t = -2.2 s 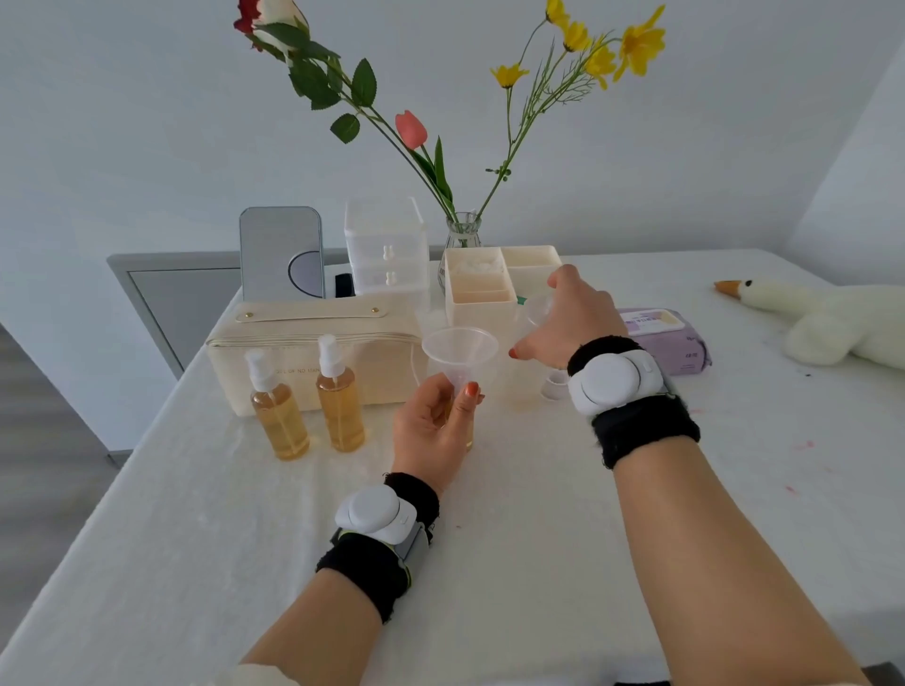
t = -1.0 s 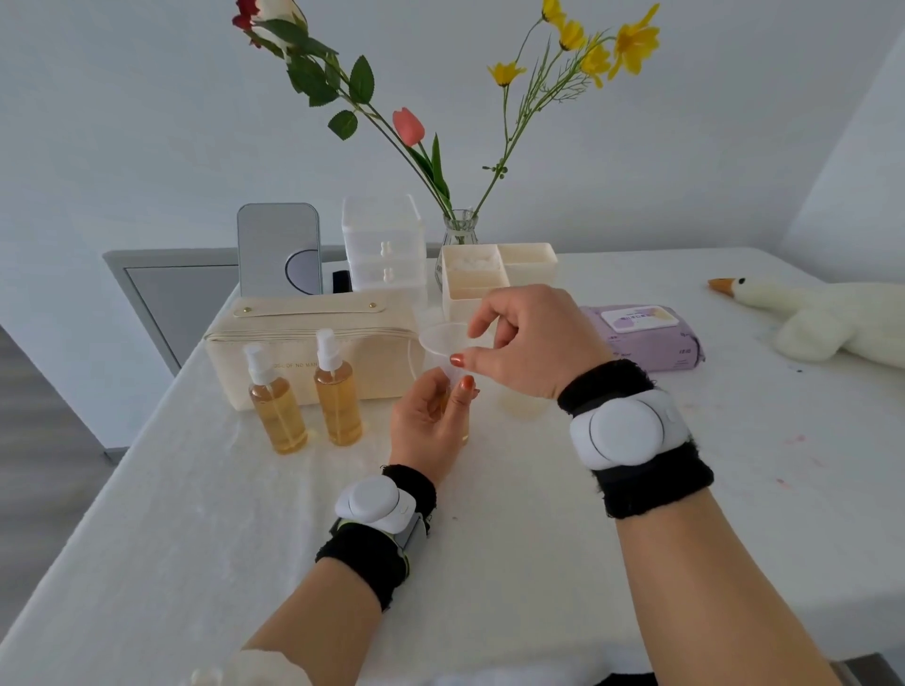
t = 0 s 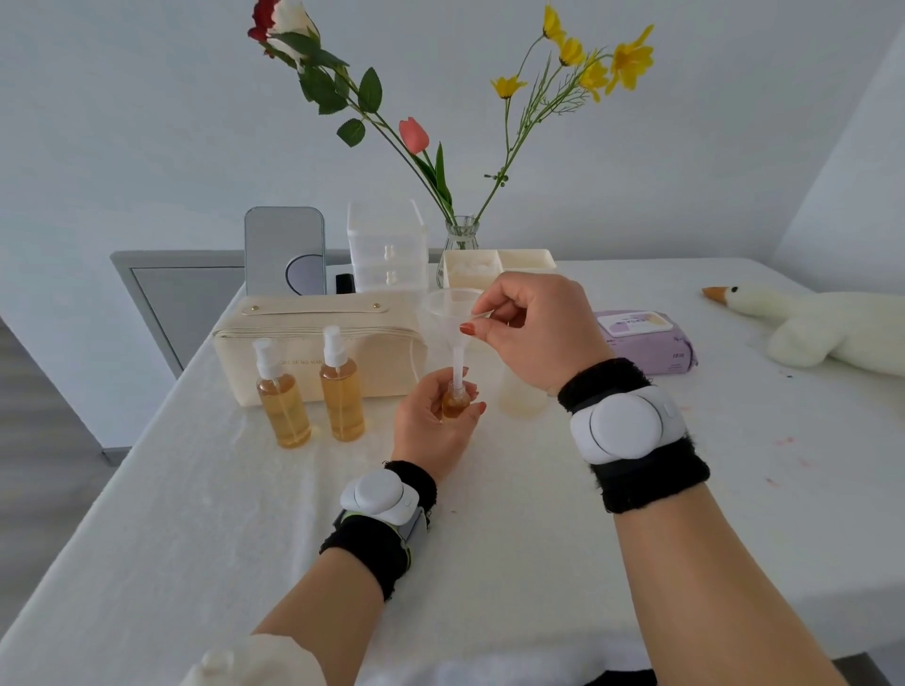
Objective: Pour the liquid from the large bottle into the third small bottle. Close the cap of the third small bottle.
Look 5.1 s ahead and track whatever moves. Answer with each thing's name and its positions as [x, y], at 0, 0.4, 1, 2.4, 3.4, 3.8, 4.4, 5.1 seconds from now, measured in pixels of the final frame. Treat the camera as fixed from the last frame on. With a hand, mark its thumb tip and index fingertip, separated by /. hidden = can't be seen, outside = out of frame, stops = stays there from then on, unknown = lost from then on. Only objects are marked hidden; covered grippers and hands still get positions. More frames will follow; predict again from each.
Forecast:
clear plastic funnel: [455, 317] [456, 316] [456, 309] [464, 298] [483, 264] [483, 275] [482, 277] hidden
right hand: [463, 322]/[477, 318] [462, 319]/[475, 315] [464, 313]/[477, 309] [472, 302]/[484, 300] [512, 262]/[501, 252] [518, 296]/[509, 297] [505, 292]/[507, 295] [451, 261]/[440, 246]

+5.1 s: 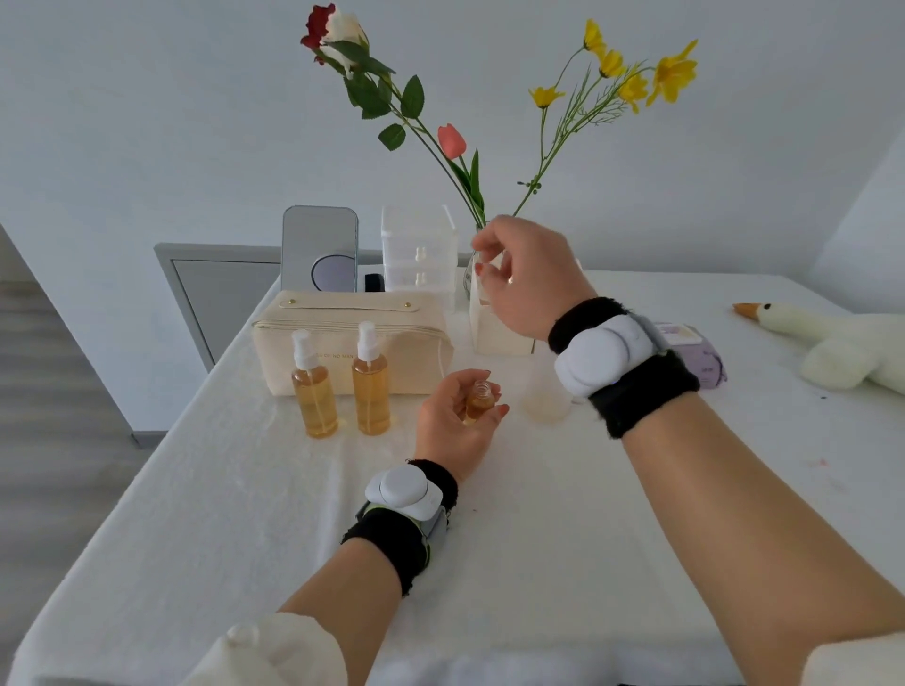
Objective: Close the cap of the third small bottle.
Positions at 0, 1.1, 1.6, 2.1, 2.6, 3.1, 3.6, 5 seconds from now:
smallest amber-filled bottle: [478, 405] [428, 420] [429, 419] [424, 418] [429, 420] [433, 424] stops
white spray cap with tube: hidden [460, 415] [490, 388] [492, 329] [456, 376] [447, 393] stops
left hand: [501, 410]/[485, 378] [453, 430]/[428, 399] [456, 424]/[440, 406] [452, 423]/[436, 398] [456, 426]/[442, 400] [458, 429]/[447, 410] stops
right hand: [486, 264]/[476, 249] [448, 414]/[454, 404] [492, 391]/[488, 385] [484, 331]/[485, 326] [458, 376]/[446, 374] [459, 401]/[429, 384] [449, 409]/[438, 380] [433, 399]/[451, 399]

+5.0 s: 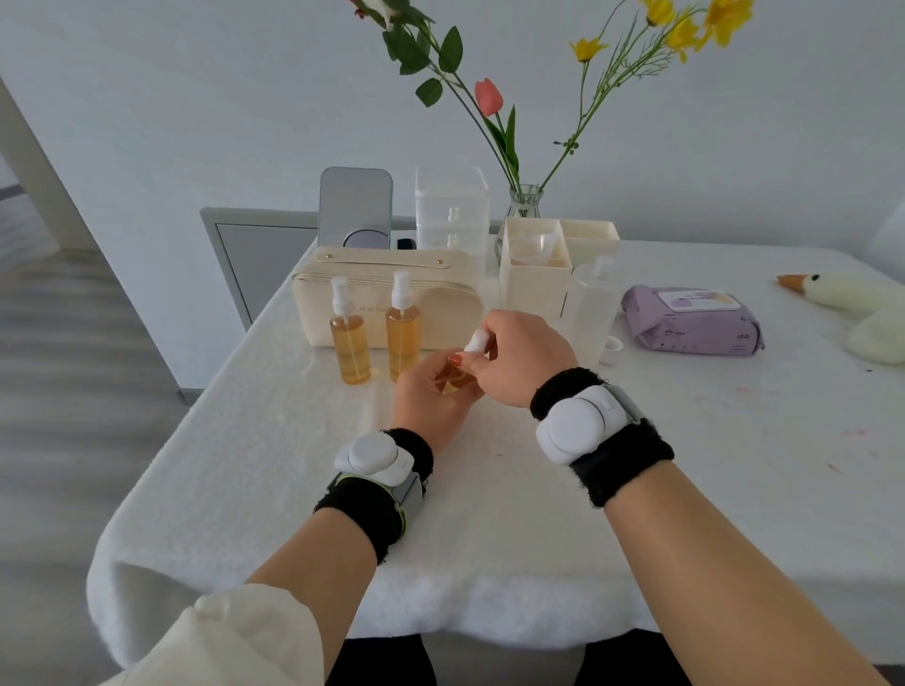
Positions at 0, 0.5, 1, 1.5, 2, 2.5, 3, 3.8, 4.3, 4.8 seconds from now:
right hand: [463, 346]/[480, 348] [457, 352]/[483, 345] [465, 350]/[476, 348] [459, 352]/[483, 357] [474, 357]/[471, 347] [465, 356]/[479, 351] [458, 356]/[472, 350] [444, 378]/[455, 361] [445, 345]/[455, 334] [442, 351]/[456, 355]

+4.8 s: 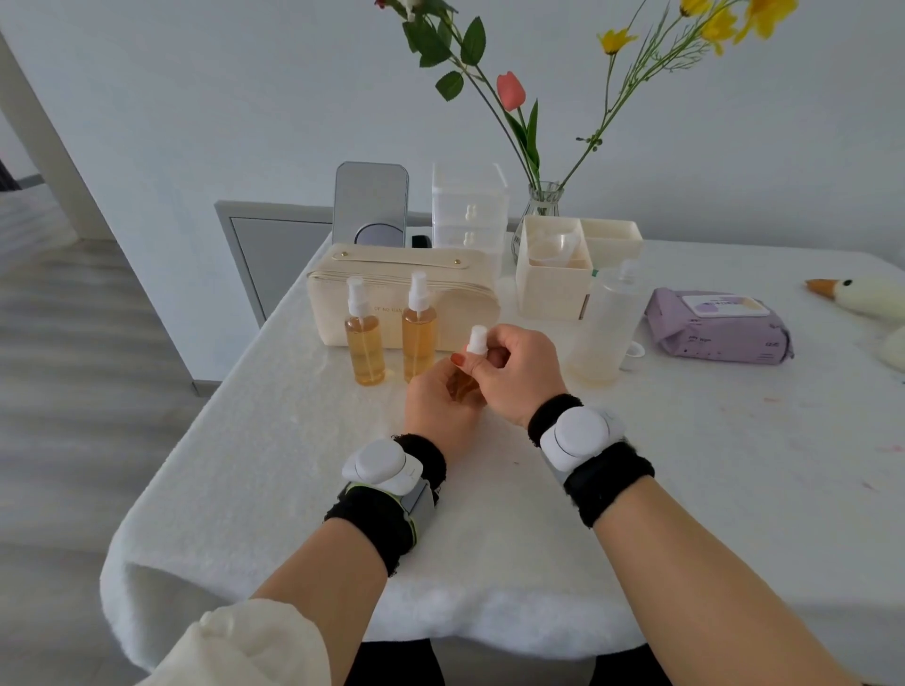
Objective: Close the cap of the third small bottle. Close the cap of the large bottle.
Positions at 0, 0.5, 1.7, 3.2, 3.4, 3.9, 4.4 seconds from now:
large frosted bottle: [609, 325] [609, 325] [609, 325] [600, 318] [593, 317] [585, 313] [575, 310]
smallest amber-filled bottle: [465, 380] [479, 354] [469, 353] stops
white spray cap with tube: [478, 341] [493, 305] [468, 318] stops
white round screw cap: [632, 355] [632, 355] [632, 355] [644, 344] [663, 308] [629, 268] [617, 256]
left hand: [483, 383]/[491, 368] [484, 379]/[463, 349] [477, 388]/[484, 378] [586, 361]/[555, 320] [577, 362]/[551, 321] [577, 361]/[550, 320] [575, 357]/[543, 321]
right hand: [459, 354]/[473, 359] [473, 309]/[485, 328] [511, 351]/[519, 364] [631, 339]/[656, 333] [657, 307]/[665, 293] [629, 278]/[623, 241] [593, 262]/[616, 235]

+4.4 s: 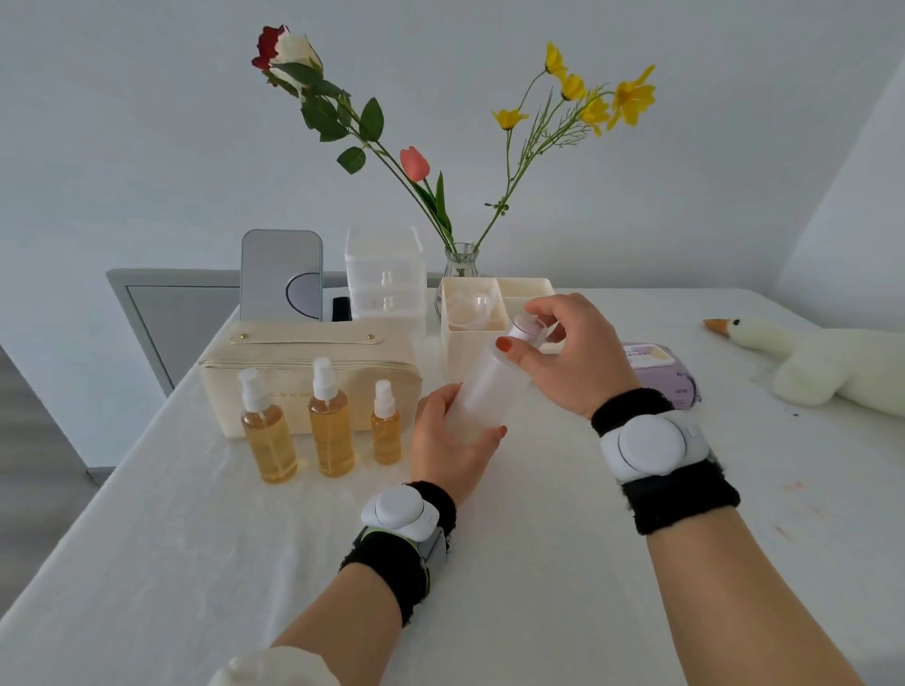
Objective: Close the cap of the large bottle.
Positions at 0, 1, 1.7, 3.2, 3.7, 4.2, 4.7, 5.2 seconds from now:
white round screw cap: [526, 328] [514, 335] [512, 334] [509, 336] [504, 334] [505, 334] stops
right hand: [503, 336]/[524, 306] [507, 317]/[520, 317] [502, 322]/[518, 319] [507, 321]/[518, 320] [516, 321]/[515, 307] [511, 324]/[505, 311] [496, 330]/[517, 322] [496, 332]/[515, 320]

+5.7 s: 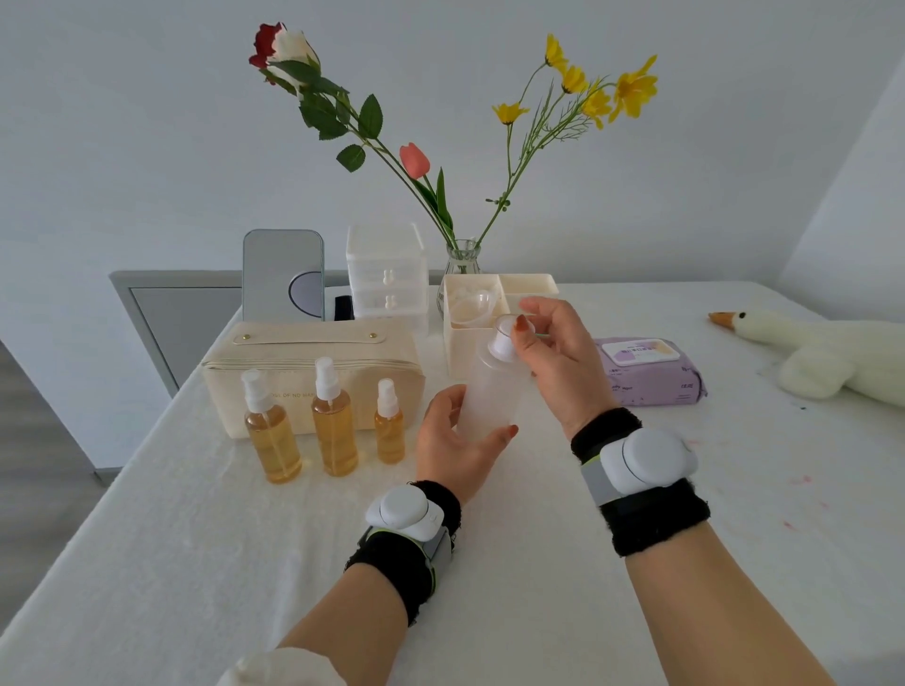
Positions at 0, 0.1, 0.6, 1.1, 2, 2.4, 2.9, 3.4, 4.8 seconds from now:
large frosted bottle: [493, 388] [493, 388] [495, 388] [495, 388] [494, 389] [495, 389] [505, 396] [507, 402] [514, 354]
white round screw cap: [509, 335] [506, 337] [513, 340] [514, 340] [510, 342] [510, 342] [521, 339] [514, 348] [522, 308]
left hand: [515, 425]/[475, 389] [514, 424]/[475, 389] [514, 425]/[476, 390] [514, 425]/[476, 390] [514, 425]/[476, 390] [514, 426]/[477, 390] [528, 436]/[493, 395] [538, 440]/[509, 413] [465, 445]/[457, 387]
right hand: [512, 318]/[512, 307] [512, 322]/[502, 313] [507, 326]/[507, 324] [508, 323]/[511, 324] [520, 322]/[506, 328] [518, 327]/[502, 327] [495, 318]/[493, 312] [489, 337]/[488, 338] [489, 370]/[513, 353]

